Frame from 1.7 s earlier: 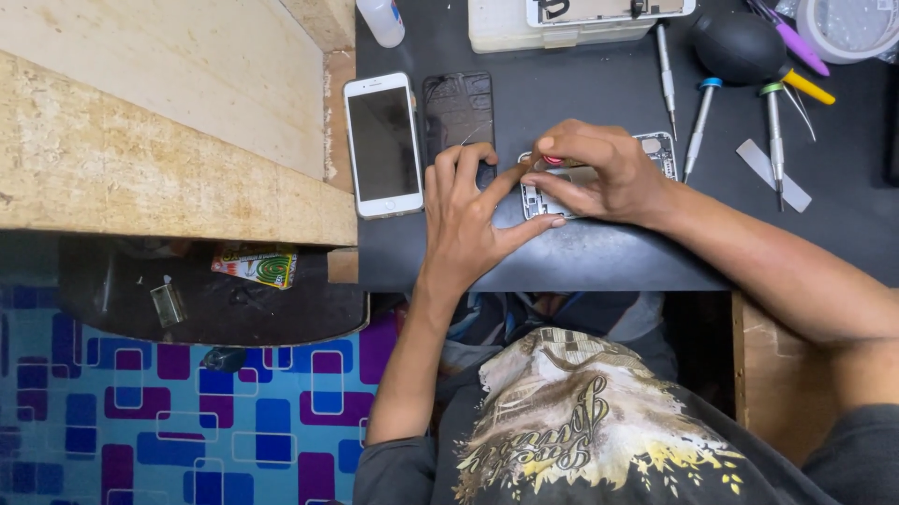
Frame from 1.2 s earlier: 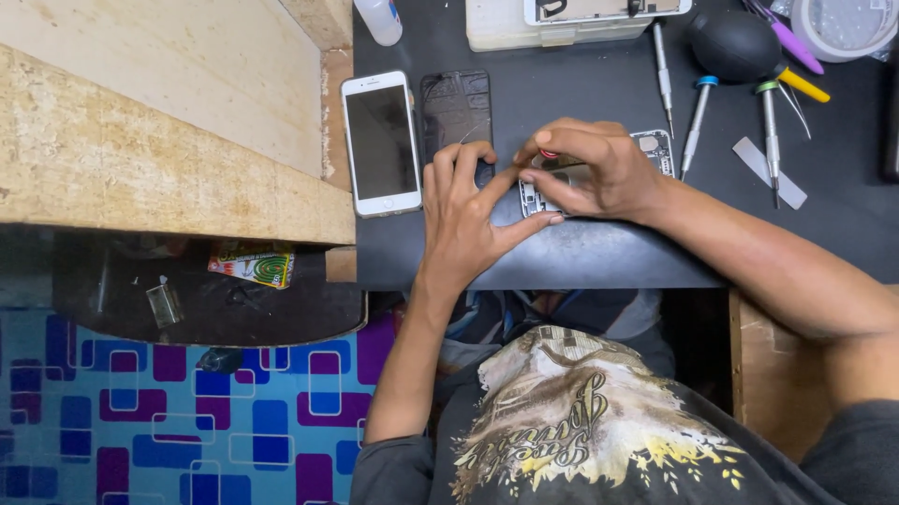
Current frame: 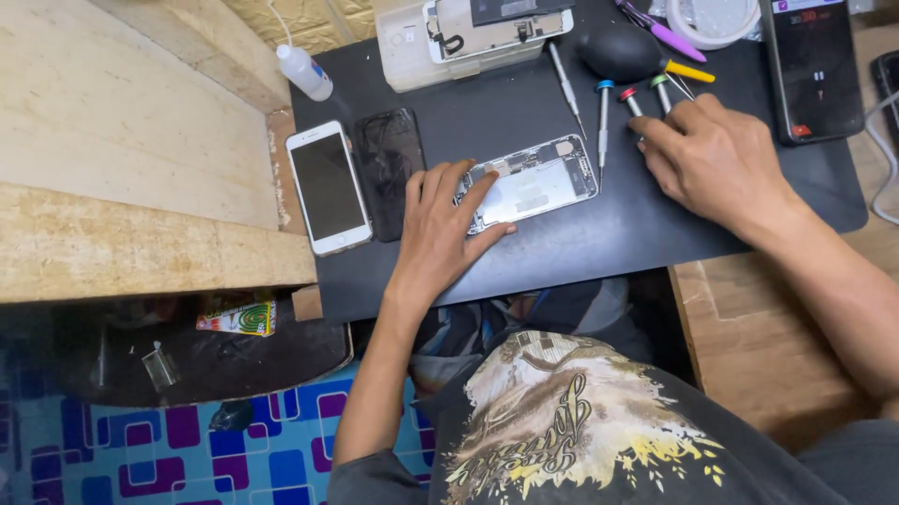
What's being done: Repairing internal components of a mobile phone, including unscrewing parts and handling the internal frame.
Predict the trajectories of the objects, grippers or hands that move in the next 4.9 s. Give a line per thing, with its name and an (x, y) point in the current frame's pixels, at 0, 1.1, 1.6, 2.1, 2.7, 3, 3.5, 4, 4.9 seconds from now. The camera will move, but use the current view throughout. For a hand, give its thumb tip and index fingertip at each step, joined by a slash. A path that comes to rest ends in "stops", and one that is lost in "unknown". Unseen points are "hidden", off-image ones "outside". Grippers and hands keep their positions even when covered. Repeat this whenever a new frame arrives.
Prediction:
opened silver phone chassis: (527, 185) (533, 213) stops
left hand: (514, 223)/(492, 175) (542, 264)/(500, 209) (521, 195)/(526, 184) (531, 191)/(529, 184) (530, 183)/(531, 184) (528, 182)/(529, 181) (529, 181)/(529, 181) (527, 182)/(527, 181) (536, 179)/(531, 181)
right hand: (646, 143)/(638, 122) (551, 187)/(557, 183) (543, 183)/(548, 185) (542, 189)/(545, 180) (540, 185)/(544, 182) (541, 191)/(545, 183) (540, 190)/(539, 182) (544, 192)/(541, 182) (540, 185)/(545, 170)

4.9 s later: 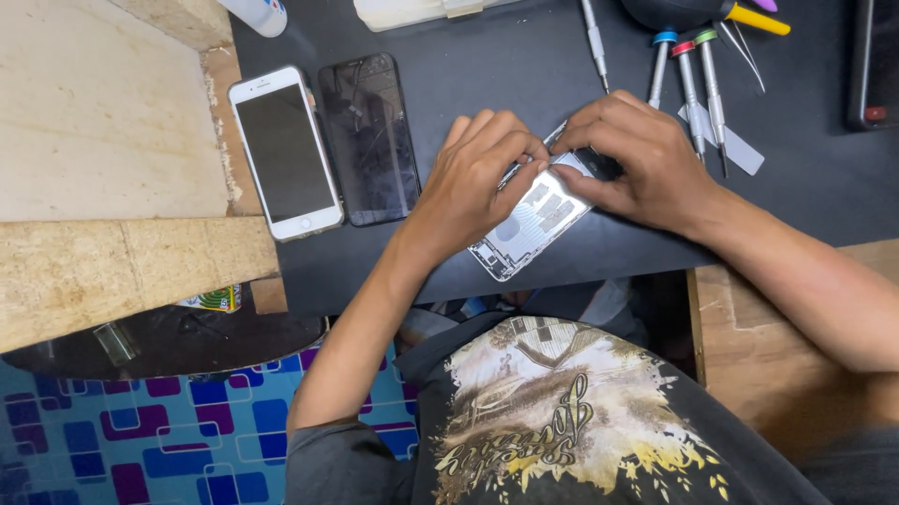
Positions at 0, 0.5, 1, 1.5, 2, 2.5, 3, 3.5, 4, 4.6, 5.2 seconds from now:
right hand: (550, 168)/(557, 150) (553, 168)/(558, 160) (566, 164)/(565, 154) (558, 179)/(558, 164) (554, 174)/(556, 164) (560, 171)/(564, 153) (557, 166)/(567, 150) (552, 168)/(557, 159) (557, 170)/(550, 166) stops

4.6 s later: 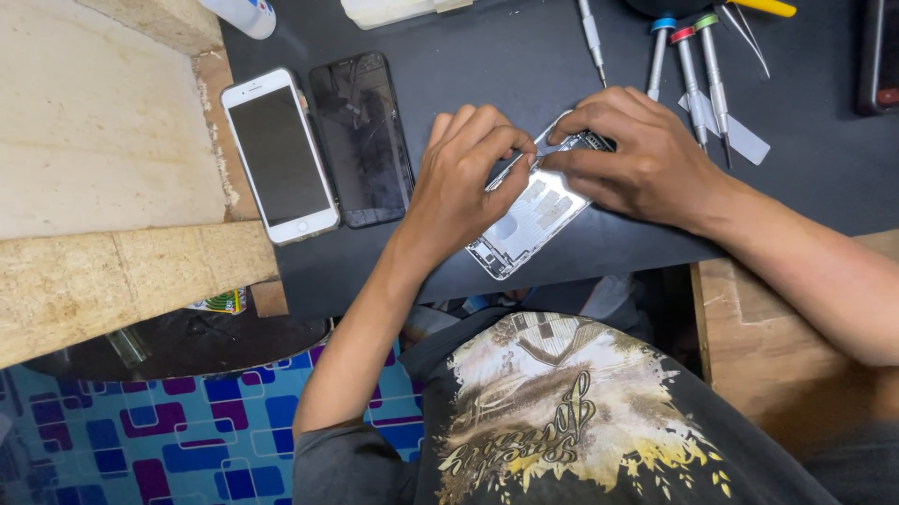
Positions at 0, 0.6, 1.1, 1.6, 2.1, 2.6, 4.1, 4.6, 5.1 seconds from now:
left hand: (530, 154)/(528, 156) (532, 164)/(533, 156) (532, 163)/(532, 143) (529, 164)/(531, 141) stops

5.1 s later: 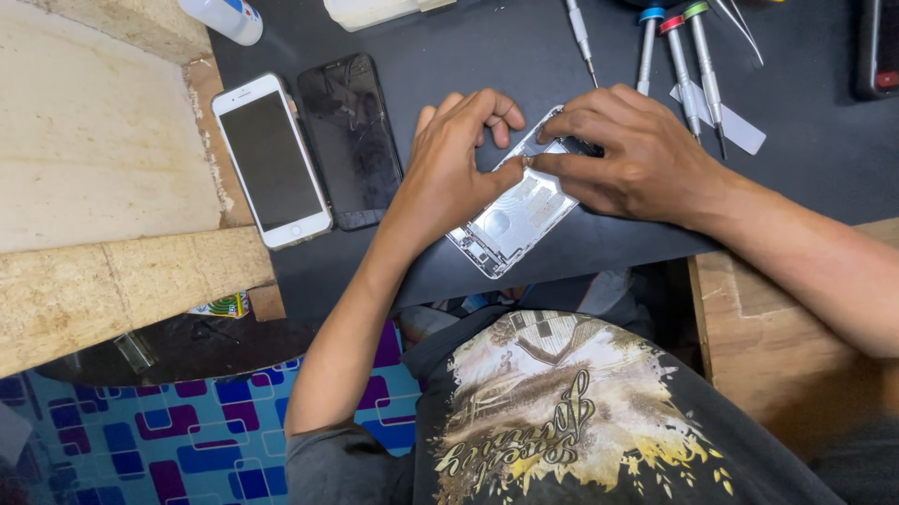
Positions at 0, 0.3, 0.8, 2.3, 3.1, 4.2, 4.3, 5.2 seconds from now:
left hand: (515, 166)/(520, 135) (518, 167)/(520, 132) (523, 171)/(517, 128) (521, 174)/(516, 121) stops

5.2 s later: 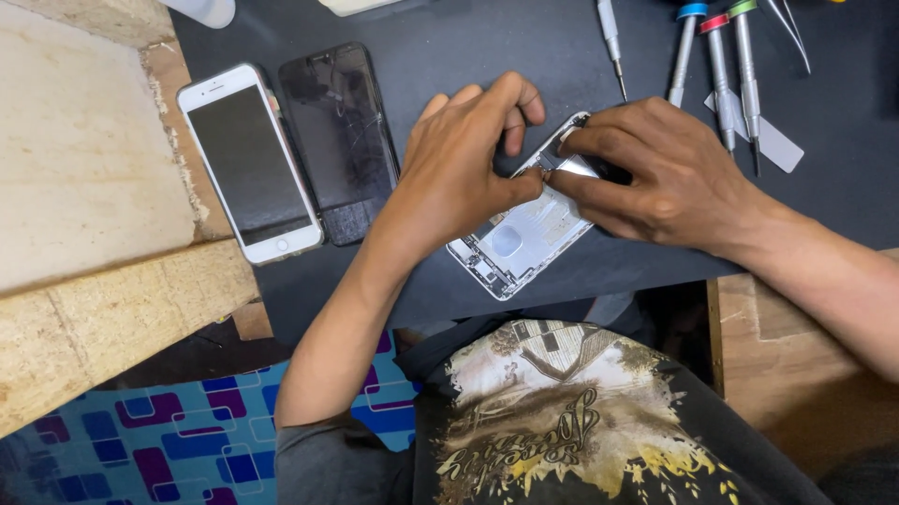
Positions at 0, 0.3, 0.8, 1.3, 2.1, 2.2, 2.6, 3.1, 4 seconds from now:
left hand: (537, 186)/(537, 128) (532, 181)/(534, 129) (537, 186)/(536, 128) (536, 182)/(535, 128) (550, 177)/(542, 181) (546, 179)/(545, 176) (544, 171)/(543, 168) (540, 173)/(542, 161) (539, 177)/(542, 151)

